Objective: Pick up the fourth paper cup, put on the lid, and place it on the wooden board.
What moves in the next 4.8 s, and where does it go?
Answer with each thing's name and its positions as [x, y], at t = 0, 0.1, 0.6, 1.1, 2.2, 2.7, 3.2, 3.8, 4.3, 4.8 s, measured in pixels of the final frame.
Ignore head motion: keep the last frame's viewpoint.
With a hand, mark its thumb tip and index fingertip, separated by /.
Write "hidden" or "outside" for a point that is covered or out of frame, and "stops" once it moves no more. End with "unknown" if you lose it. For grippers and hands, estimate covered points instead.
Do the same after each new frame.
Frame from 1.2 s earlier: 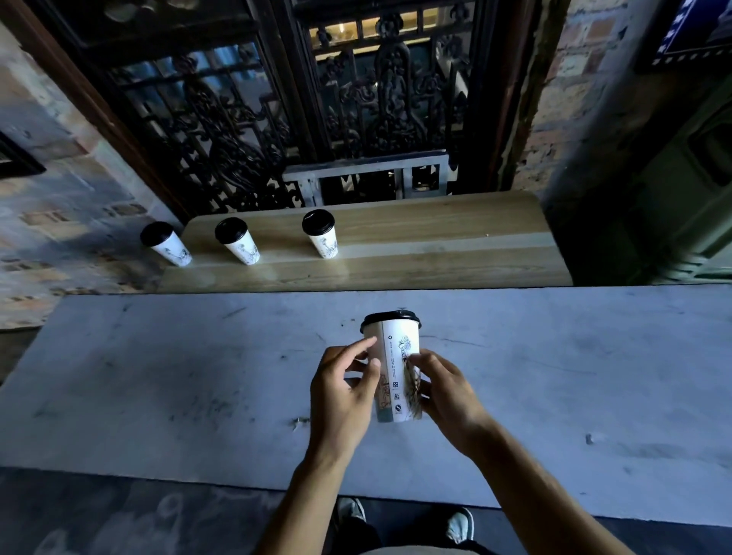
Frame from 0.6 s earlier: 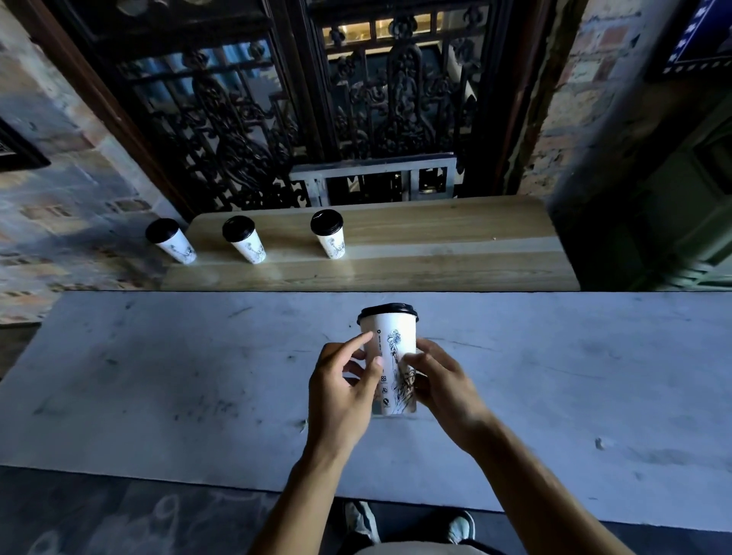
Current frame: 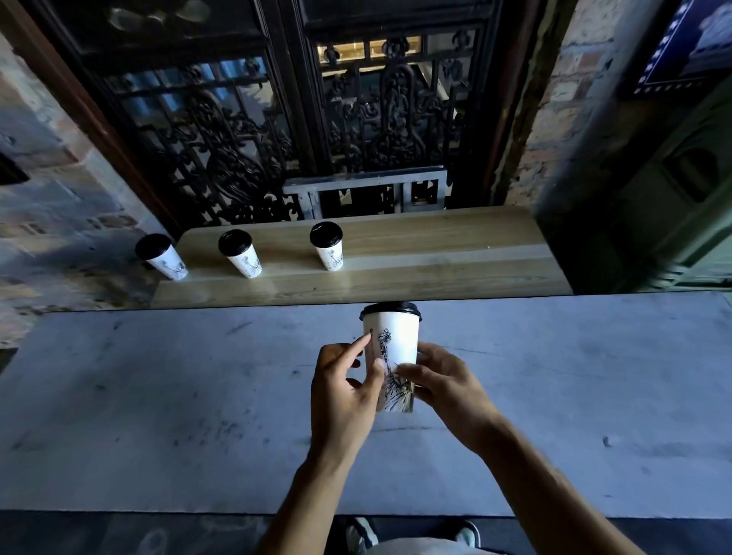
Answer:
white printed paper cup with black lid: [391, 355] [389, 356] [382, 358] [390, 360] [393, 348] [401, 344] [400, 347] [393, 337] [399, 337] [401, 331]
left hand: [376, 360]/[367, 333] [369, 360]/[362, 335] [352, 368]/[358, 353] [365, 364]/[364, 350] [369, 359]/[372, 339] [386, 355]/[376, 336] [377, 359]/[382, 342] [383, 355]/[372, 329] [390, 358]/[379, 335] [387, 353]/[385, 331]
right hand: [400, 370]/[393, 351] [404, 370]/[396, 348] [402, 365]/[399, 339] [402, 375]/[407, 347] [410, 362]/[398, 341] [414, 356]/[408, 334] [408, 361]/[403, 337] [416, 361]/[412, 330] [414, 363]/[413, 334] [426, 369]/[423, 327]

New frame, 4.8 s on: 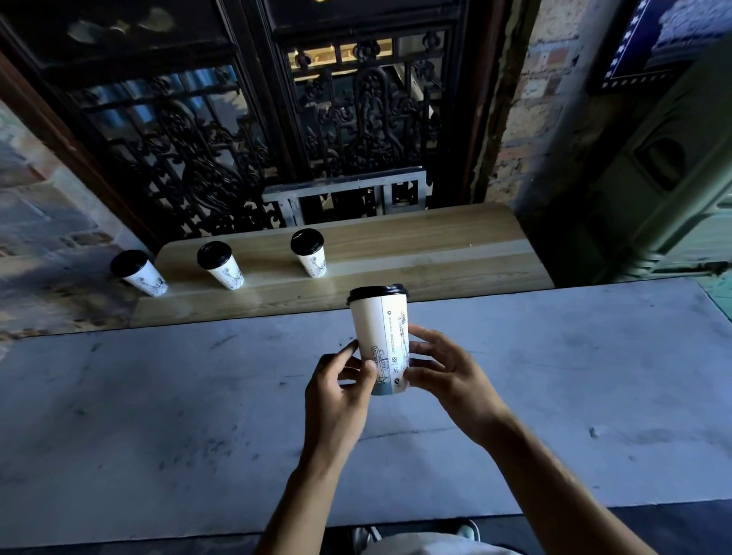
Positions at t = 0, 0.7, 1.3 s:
white printed paper cup with black lid: [382, 339] [420, 319] [376, 257]
left hand: [369, 362]/[366, 340] [413, 346]/[406, 327] [370, 282]/[360, 256]
right hand: [408, 375]/[404, 332] [436, 355]/[435, 315] [382, 272]/[385, 256]

